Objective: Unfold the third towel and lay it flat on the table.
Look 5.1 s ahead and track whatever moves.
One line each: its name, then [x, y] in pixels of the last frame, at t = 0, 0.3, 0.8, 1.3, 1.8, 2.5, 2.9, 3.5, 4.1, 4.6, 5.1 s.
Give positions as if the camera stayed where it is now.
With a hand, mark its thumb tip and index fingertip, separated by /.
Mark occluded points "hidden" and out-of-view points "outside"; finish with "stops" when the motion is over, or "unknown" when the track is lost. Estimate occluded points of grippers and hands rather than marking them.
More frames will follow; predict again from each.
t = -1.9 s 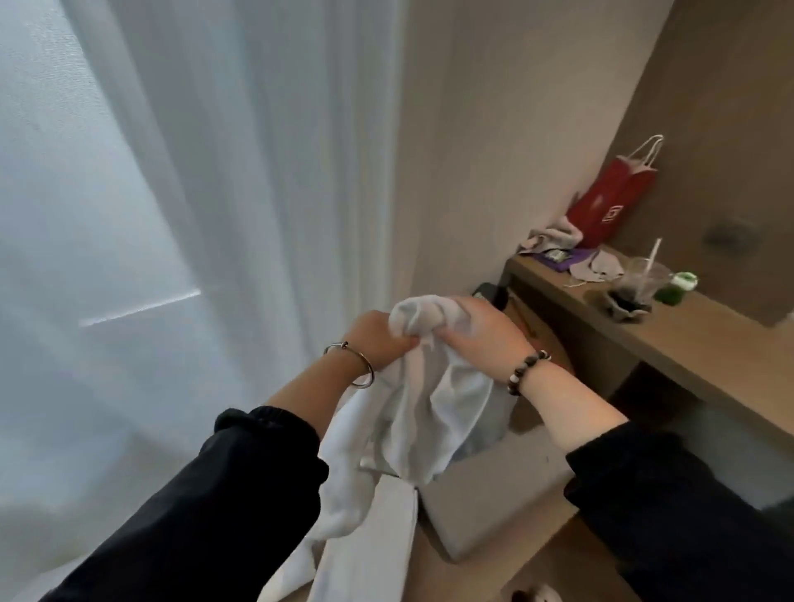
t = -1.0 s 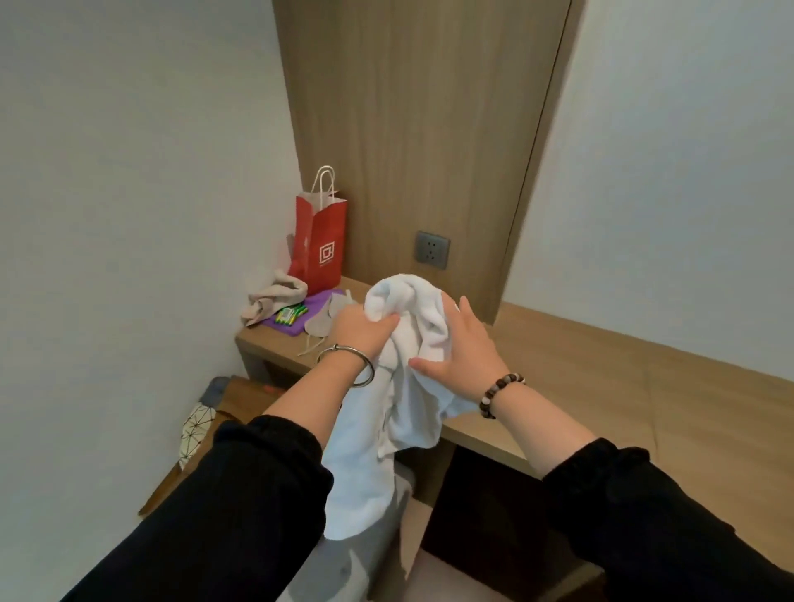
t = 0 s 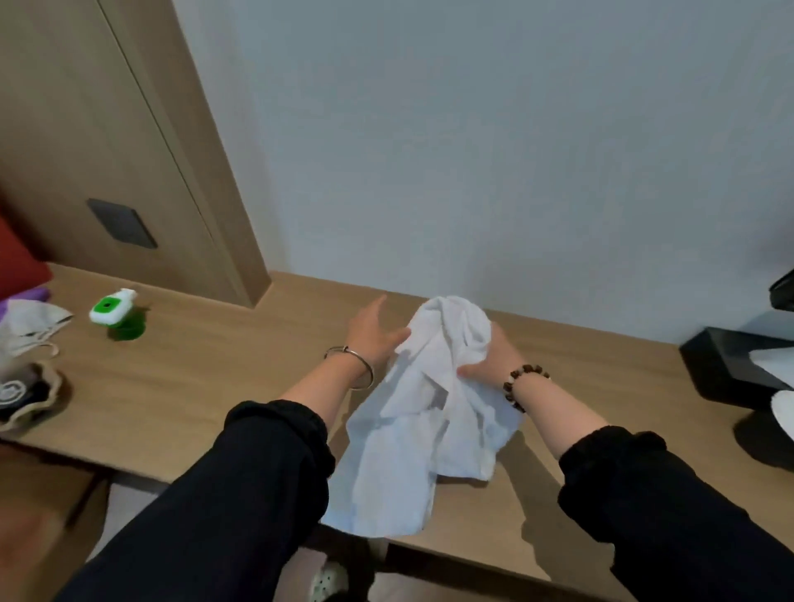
white towel: [422, 410] [433, 410] [413, 364] [412, 395] [407, 428] [432, 412] [420, 417] [401, 431] [438, 424] [417, 487] [416, 458]
left hand: [407, 330]/[382, 299] [432, 451]/[411, 384] [369, 380]/[395, 356] [336, 422]/[346, 405] [335, 463]/[336, 449] [378, 464]/[377, 440] [364, 468]/[361, 463] [290, 455]/[292, 437] [412, 446]/[415, 438] [417, 450]/[403, 462] [435, 460]/[425, 417]
right hand: [457, 366]/[472, 333] [444, 414]/[470, 360] [432, 384]/[447, 345] [502, 416]/[513, 398] [449, 459]/[445, 445] [465, 412]/[464, 374] [427, 417]/[412, 395] [426, 420]/[426, 408] [493, 466]/[502, 440] [530, 454]/[525, 448] [523, 476]/[525, 461]

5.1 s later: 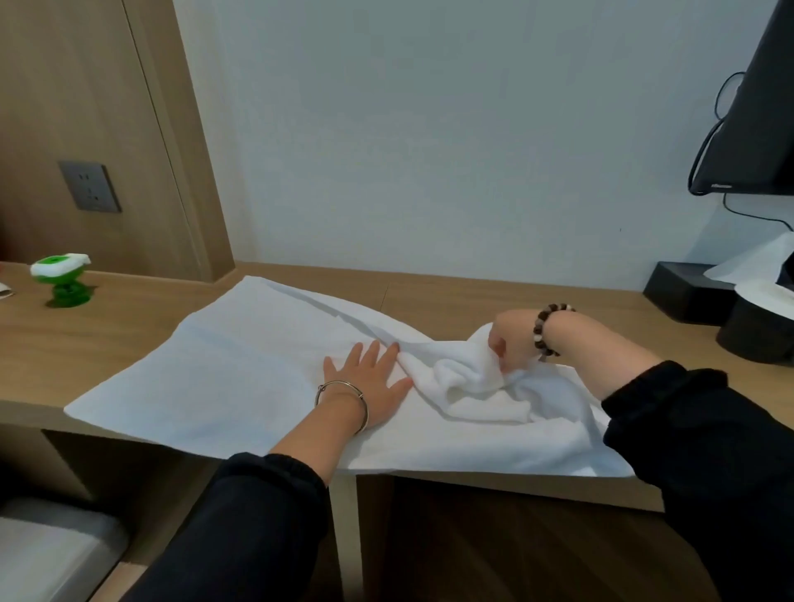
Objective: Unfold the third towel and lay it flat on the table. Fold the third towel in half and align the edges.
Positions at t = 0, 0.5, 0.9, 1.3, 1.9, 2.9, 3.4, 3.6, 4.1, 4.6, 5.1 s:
white towel: [385, 379] [378, 355] [399, 359] [403, 346] [402, 341] [437, 349] [412, 339] [405, 332] [402, 331] [407, 339] [404, 343]
left hand: [406, 376]/[393, 341] [388, 362]/[372, 336] [384, 357]/[368, 332] [388, 336]/[381, 314] [449, 369]/[442, 341] [299, 382]/[300, 354] [247, 349]/[242, 333] [264, 352]/[254, 328] [266, 351]/[256, 328] [248, 348]/[254, 348] [164, 367]/[144, 385]
right hand: [505, 372]/[506, 364] [470, 276]/[480, 245] [509, 347]/[523, 328] [451, 355]/[460, 332] [594, 375]/[604, 355] [335, 369]/[338, 345] [328, 338]/[330, 333] [314, 345]/[315, 325] [291, 348]/[296, 326] [303, 359]/[314, 334] [304, 359]/[314, 336]

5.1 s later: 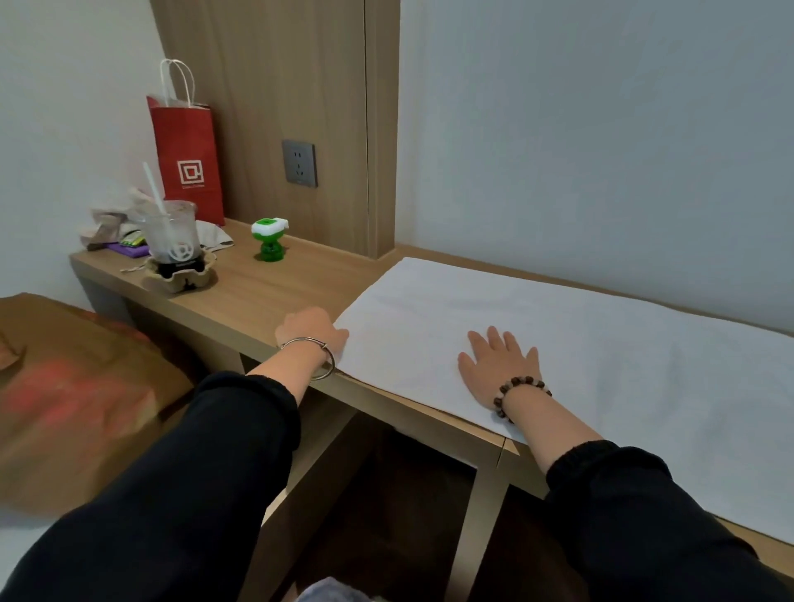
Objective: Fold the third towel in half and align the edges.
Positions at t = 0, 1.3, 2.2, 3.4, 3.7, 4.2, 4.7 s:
white towel: [577, 360] [602, 466] [592, 425] [606, 446] [600, 389] [608, 375] [639, 384]
left hand: [340, 329]/[323, 341] [473, 341]/[478, 339] [499, 310]/[503, 299] [539, 383]/[525, 342] [547, 342]/[531, 308] [526, 281]/[552, 271] [505, 363]/[544, 350]
right hand: [464, 352]/[472, 330] [615, 381]/[628, 385] [695, 361]/[687, 345] [700, 423]/[696, 385] [676, 368]/[676, 341] [751, 306]/[717, 293] outside/[770, 395]

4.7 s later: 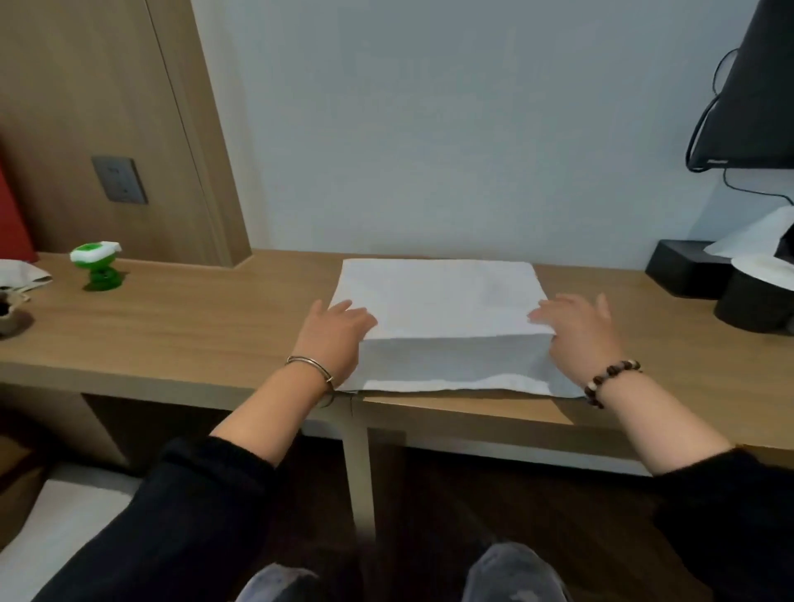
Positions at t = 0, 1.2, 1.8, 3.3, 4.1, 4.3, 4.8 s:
white towel: [447, 323] [441, 311] [427, 311] stops
left hand: [346, 331]/[378, 314] [333, 386]/[333, 342] [332, 385]/[328, 355] [332, 375]/[326, 373] [349, 373]/[351, 368] [383, 376]/[379, 373] [395, 371]/[383, 367]
right hand: [564, 331]/[526, 308] [367, 351]/[362, 364] [359, 367]/[340, 352] [372, 372]/[361, 368] [381, 379]/[376, 378] [396, 376]/[386, 375] [457, 353]/[451, 358]

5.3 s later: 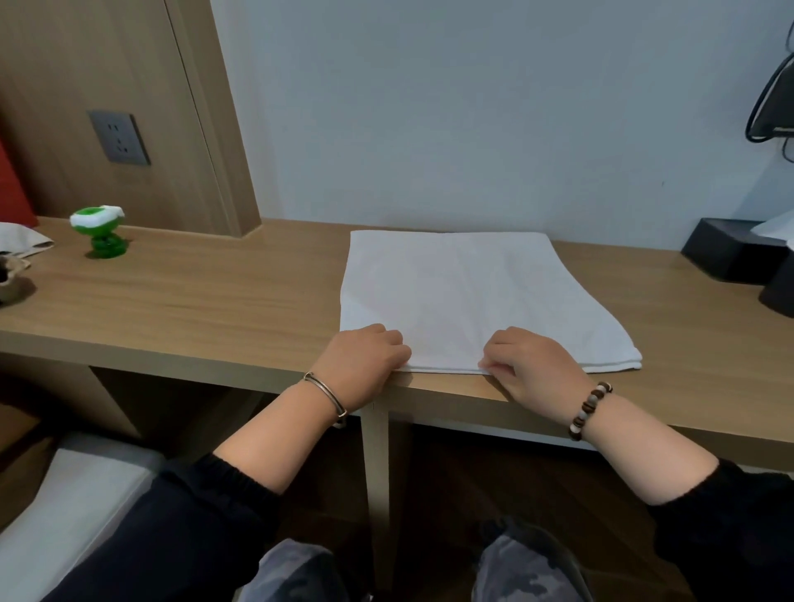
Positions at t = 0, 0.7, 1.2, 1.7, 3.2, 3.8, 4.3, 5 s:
left hand: [381, 362]/[391, 364] [461, 358]/[460, 360] [459, 360]/[452, 364] [478, 361]/[477, 359] [461, 359]/[460, 366] [504, 348]/[507, 320] [503, 352]/[507, 323] [514, 359]/[517, 338]
right hand: [484, 362]/[487, 372] [481, 364]/[483, 372] [487, 364]/[487, 370] [497, 362]/[497, 366] [514, 363]/[516, 374] [574, 328]/[562, 327] [610, 345]/[639, 362] [602, 356]/[625, 372]

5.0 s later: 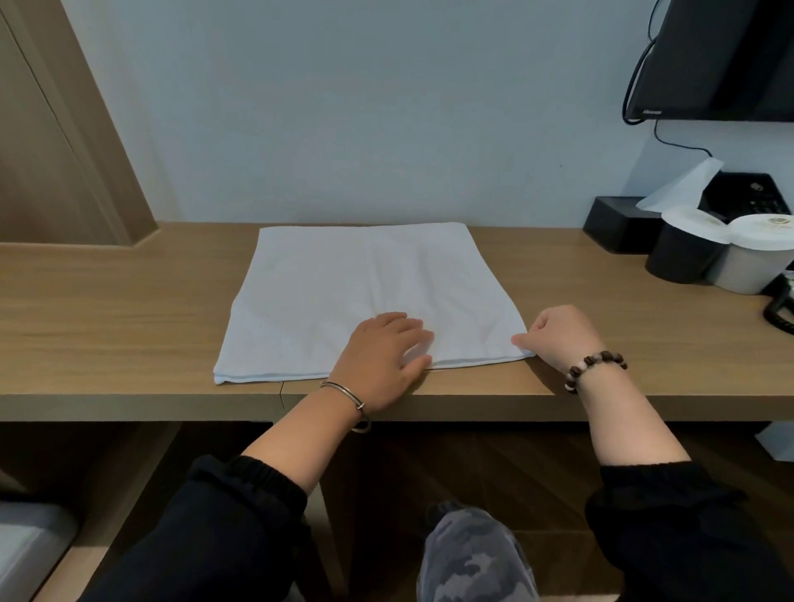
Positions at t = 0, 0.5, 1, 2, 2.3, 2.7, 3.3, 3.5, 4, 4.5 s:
white towel: [368, 292] [368, 294] [370, 293] [350, 307] [355, 305] [368, 293] [370, 297] [372, 302] [371, 313] [373, 317]
left hand: [428, 350]/[432, 327] [427, 347]/[426, 355] [406, 332]/[413, 335] [347, 309]/[339, 291] [355, 318]/[349, 293] [334, 288]/[332, 255] [358, 314]/[357, 289] [335, 305]/[341, 307] [352, 310]/[348, 286] [354, 309]/[350, 284]
right hand: [513, 336]/[533, 348] [520, 333]/[530, 348] [526, 333]/[528, 318] [404, 302]/[419, 329] [428, 299]/[430, 280] [448, 295]/[467, 313] [460, 292]/[461, 284] [438, 286]/[469, 309] [419, 299]/[417, 280] [420, 305]/[424, 282]

